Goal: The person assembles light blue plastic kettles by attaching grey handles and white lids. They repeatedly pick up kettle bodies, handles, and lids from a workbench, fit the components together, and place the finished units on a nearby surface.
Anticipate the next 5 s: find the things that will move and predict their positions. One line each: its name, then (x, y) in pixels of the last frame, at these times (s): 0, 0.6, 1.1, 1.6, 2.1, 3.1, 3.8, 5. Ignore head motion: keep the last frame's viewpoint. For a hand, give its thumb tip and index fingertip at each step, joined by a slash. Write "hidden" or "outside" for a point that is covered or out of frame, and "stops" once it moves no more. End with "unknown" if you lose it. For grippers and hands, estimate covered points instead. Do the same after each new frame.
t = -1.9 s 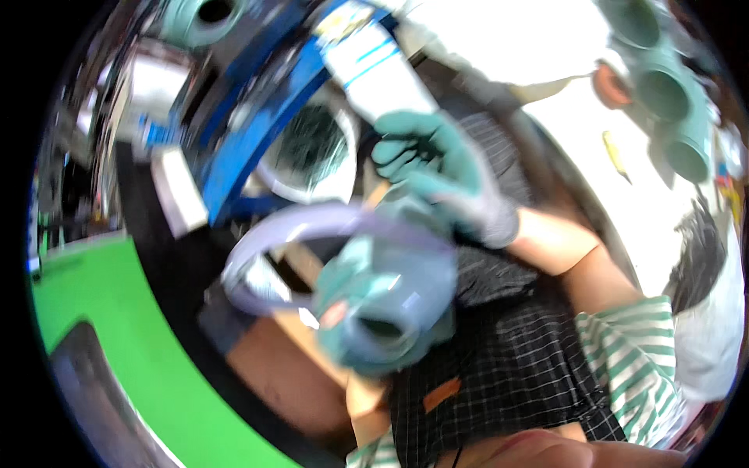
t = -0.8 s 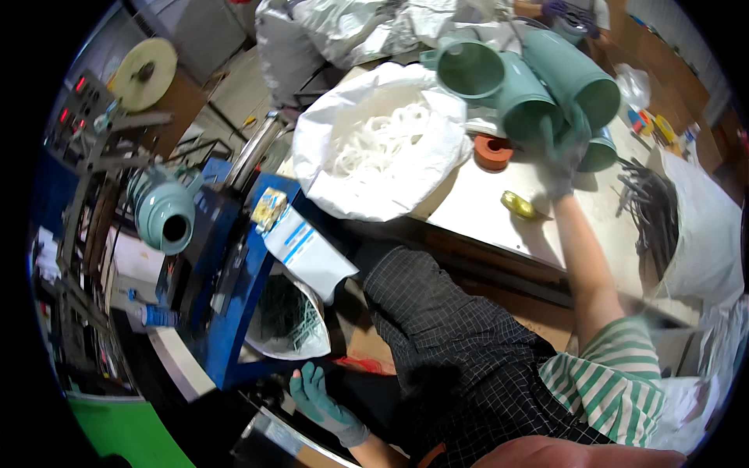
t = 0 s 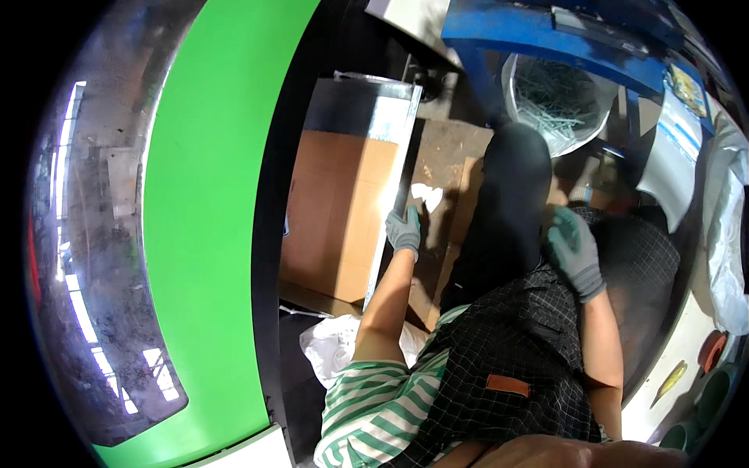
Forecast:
light blue plastic kettle body: (286, 225) (286, 225) (286, 225) (301, 230) (344, 173) (643, 271) (603, 263) (725, 222)
light blue plastic sprue: hidden hidden hidden hidden hidden (574, 291) (559, 303) hidden
left hand: (415, 205)/(397, 210) (357, 213)/(332, 216) (328, 188)/(312, 176) (333, 226)/(328, 213) (364, 210)/(362, 205) (572, 292)/(591, 266) (553, 310)/(558, 283) (589, 234)/(609, 155)
right hand: (550, 236)/(555, 213) (548, 244)/(552, 224) (555, 258)/(558, 245) (539, 256)/(549, 241) (532, 236)/(542, 220) (573, 273)/(613, 238) (549, 284)/(581, 247) (579, 204)/(619, 146)

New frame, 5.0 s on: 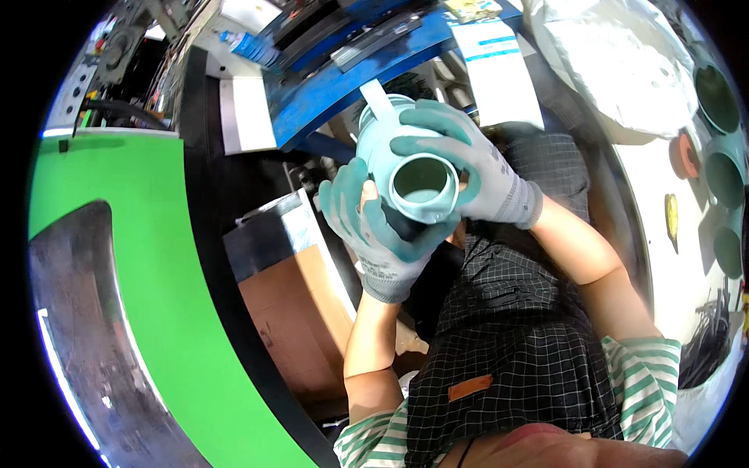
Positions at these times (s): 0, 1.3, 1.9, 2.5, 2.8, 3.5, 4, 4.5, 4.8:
light blue plastic kettle body: (404, 152) (487, 220) (481, 222) (469, 207) (470, 205) (473, 202) (475, 201) (470, 218) (470, 218)
white plastic ring: hidden (527, 169) (467, 226) (449, 214) hidden hidden hidden hidden hidden
white sticker backing strip: (496, 70) (496, 70) (496, 70) (496, 70) (496, 70) (496, 70) (496, 70) (481, 76) (482, 75)
left hand: (452, 215)/(373, 174) (506, 257)/(480, 204) (475, 248)/(472, 236) (454, 229)/(445, 205) (456, 220)/(446, 201) (449, 226)/(454, 206) (446, 223)/(453, 199) (461, 87)/(453, 67) (471, 55)/(464, 44)
right hand: (419, 207)/(399, 144) (557, 152)/(526, 148) (491, 256)/(480, 234) (466, 248)/(460, 230) (467, 247)/(463, 233) (475, 255)/(467, 239) (478, 262)/(464, 239) (480, 59)/(474, 56) (482, 61)/(479, 51)

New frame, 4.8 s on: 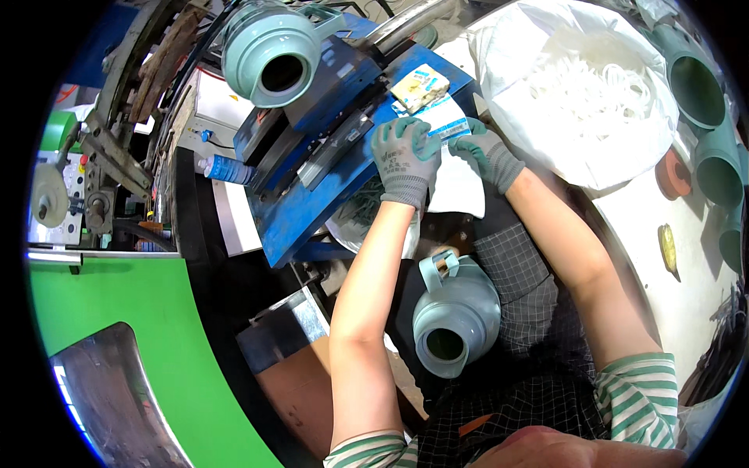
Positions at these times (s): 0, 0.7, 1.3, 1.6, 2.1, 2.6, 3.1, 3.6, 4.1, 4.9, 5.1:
light blue plastic kettle body: (270, 51) (270, 51) (270, 51) (270, 51) (270, 51) (270, 51) (270, 51) (255, 54) (432, 378) (471, 350) (480, 350)
light blue plastic kettle body: (456, 316) (472, 323) (465, 298) (463, 298) (459, 300) (445, 321) (462, 307) (554, 97) (198, 192) hidden hidden
small blue and white sticker: hidden (423, 282) (410, 314) (409, 314) (418, 298) (395, 320) (413, 282) hidden hidden hidden hidden
left hand: (436, 140)/(426, 129) (418, 291)/(419, 288) (397, 327)/(394, 323) (398, 324)/(395, 321) (400, 320)/(384, 317) (375, 305)/(348, 291) (375, 278)/(356, 268) (340, 103)/(302, 78) (453, 386)/(440, 387) (461, 378)/(441, 382) (462, 365)/(439, 371)
right hand: (450, 140)/(445, 127) (548, 290)/(530, 274) (533, 384)/(553, 295) (530, 377)/(549, 300) (529, 372)/(544, 304) (526, 374)/(534, 314) (535, 360)/(555, 303) (664, 220)/(647, 154) (432, 92)/(399, 75) (576, 200)/(590, 162) (706, 241)/(726, 240)

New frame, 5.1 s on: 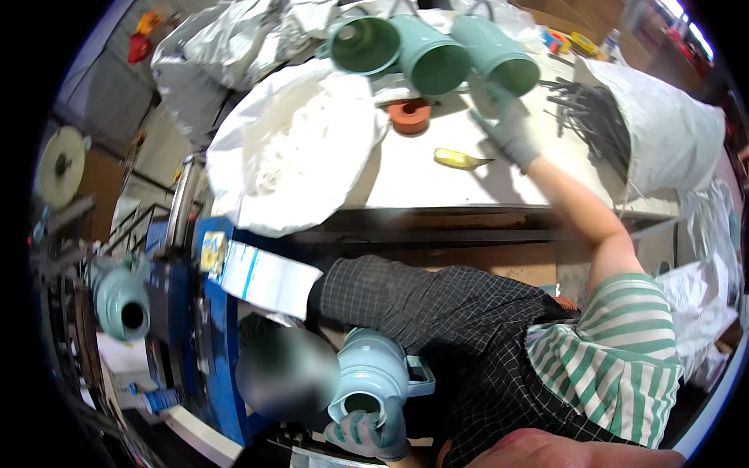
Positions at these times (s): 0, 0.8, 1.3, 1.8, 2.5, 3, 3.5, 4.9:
light blue plastic kettle body: (370, 377) hidden hidden hidden (380, 363) (377, 373) (371, 392) (395, 399)
grey curved handle: hidden hidden (555, 124) (568, 130) (549, 98) (460, 74) (276, 412) (248, 387)
right hand: (474, 115)/(491, 89) (563, 136)/(574, 117) (558, 161)/(563, 146) (553, 158)/(569, 139) (535, 139)/(537, 131) (489, 136)/(481, 111) (414, 425)/(329, 415) (332, 354)/(298, 328)

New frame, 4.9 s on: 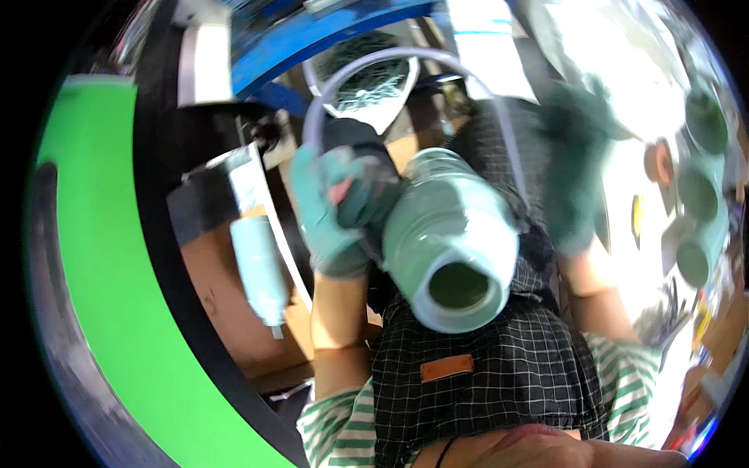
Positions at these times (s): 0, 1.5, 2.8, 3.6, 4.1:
light blue plastic kettle body: (449, 240) (697, 117) hidden hidden hidden
light blue plastic kettle body: (259, 269) (259, 269) (268, 252) (420, 193) (417, 171)
light blue plastic sprue: (277, 331) hidden hidden (397, 212) (440, 219)
left hand: (307, 163)/(341, 177) (336, 170)/(310, 93) (257, 278)/(263, 282) (379, 187)/(392, 141) (430, 219)/(419, 195)
right hand: (551, 167)/(534, 107) (717, 264)/(720, 227) (498, 193)/(500, 165) (480, 196)/(411, 250) (410, 217)/(418, 147)

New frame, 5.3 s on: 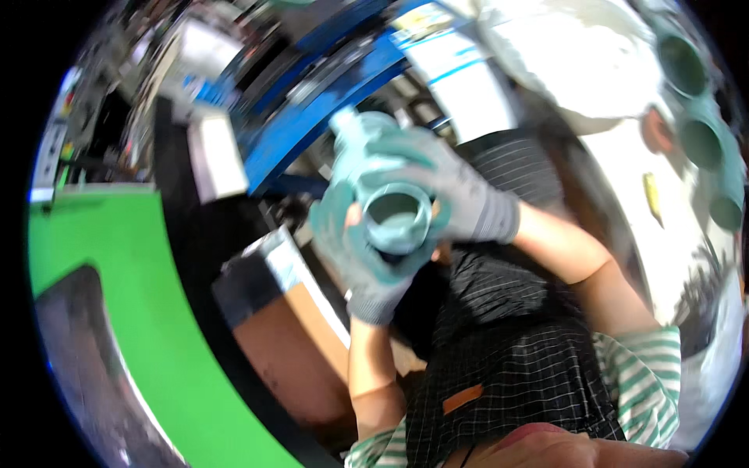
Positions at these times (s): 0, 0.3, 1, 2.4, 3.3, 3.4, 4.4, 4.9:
light blue plastic kettle body: (380, 181) (452, 241) (460, 234) (445, 224) (441, 241) (441, 241) (473, 230) (461, 232)
white sticker backing strip: (461, 84) (461, 84) (461, 84) (461, 84) (445, 94) (443, 94) (455, 88) (455, 88)
left hand: (424, 234)/(356, 196) (473, 274)/(433, 219) (483, 260)/(435, 221) (419, 254)/(419, 232) (442, 73)/(432, 58) (444, 73)/(435, 58) (521, 268)/(522, 254) (396, 239)/(396, 232)
right hand: (401, 231)/(366, 174) (533, 144)/(526, 123) (506, 115)/(502, 105) (451, 273)/(441, 263) (443, 72)/(444, 67) (444, 73)/(445, 67) (565, 270)/(534, 240) (540, 313)/(557, 219)

